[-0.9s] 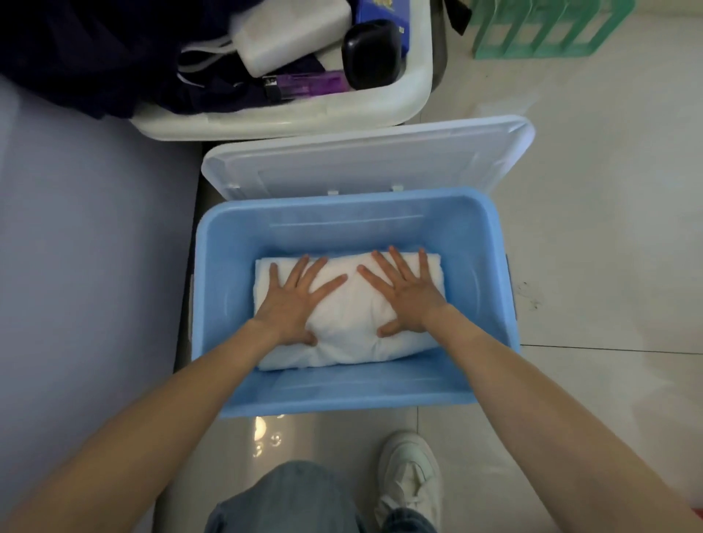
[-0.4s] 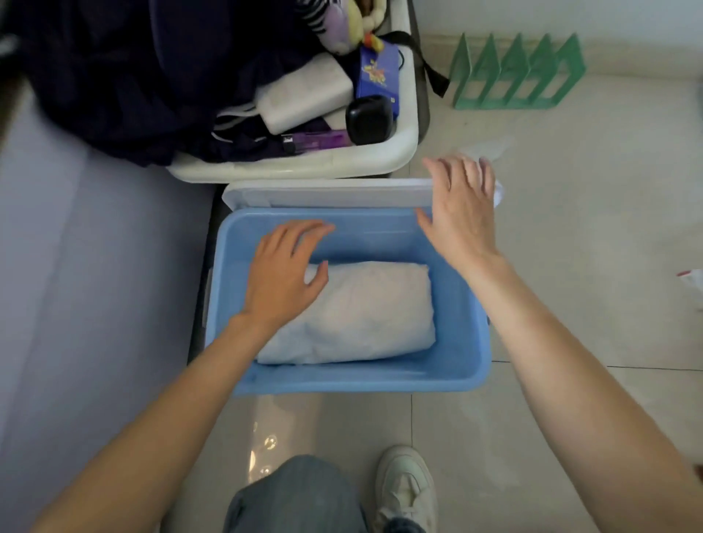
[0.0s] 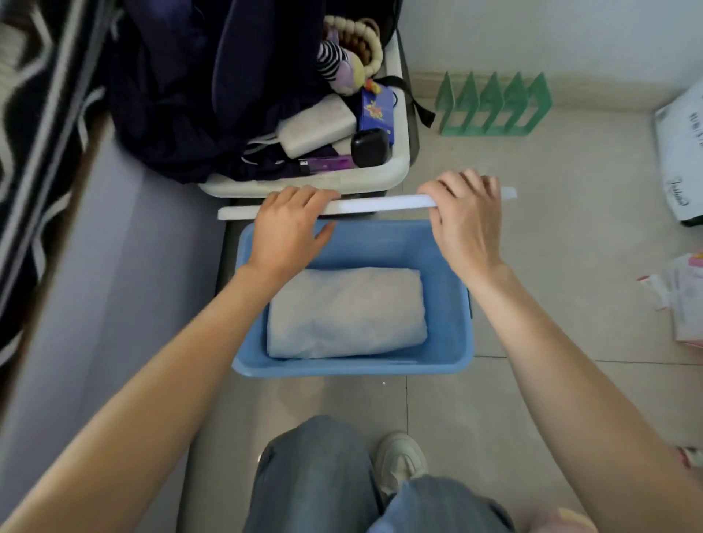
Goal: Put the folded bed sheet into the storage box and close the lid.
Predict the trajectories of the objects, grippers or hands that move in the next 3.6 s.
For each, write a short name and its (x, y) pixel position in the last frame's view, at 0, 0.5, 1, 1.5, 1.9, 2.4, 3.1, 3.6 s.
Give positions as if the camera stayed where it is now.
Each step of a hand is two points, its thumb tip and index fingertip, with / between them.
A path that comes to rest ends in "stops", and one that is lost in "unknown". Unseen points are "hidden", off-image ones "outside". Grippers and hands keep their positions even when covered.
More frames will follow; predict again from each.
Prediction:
white plastic lid with gray handle: (368, 204) (352, 278) (351, 291) (340, 290) (341, 292) (354, 294) (399, 287) (381, 286)
blue plastic storage box: (354, 297) (354, 297) hidden hidden hidden hidden (397, 318) (380, 314)
left hand: (327, 221)/(330, 196) (319, 362)/(335, 328) (349, 356)/(348, 311) (400, 325)/(392, 272) (402, 325)/(393, 272) (281, 297)/(288, 278) (288, 294)/(267, 276) (348, 302)/(331, 260)
right hand: (449, 200)/(429, 194) (427, 354)/(404, 320) (424, 359)/(410, 318) (441, 315)/(454, 288) (458, 298)/(470, 312) (336, 306)/(340, 272) (401, 295)/(414, 264) (394, 294)/(420, 258)

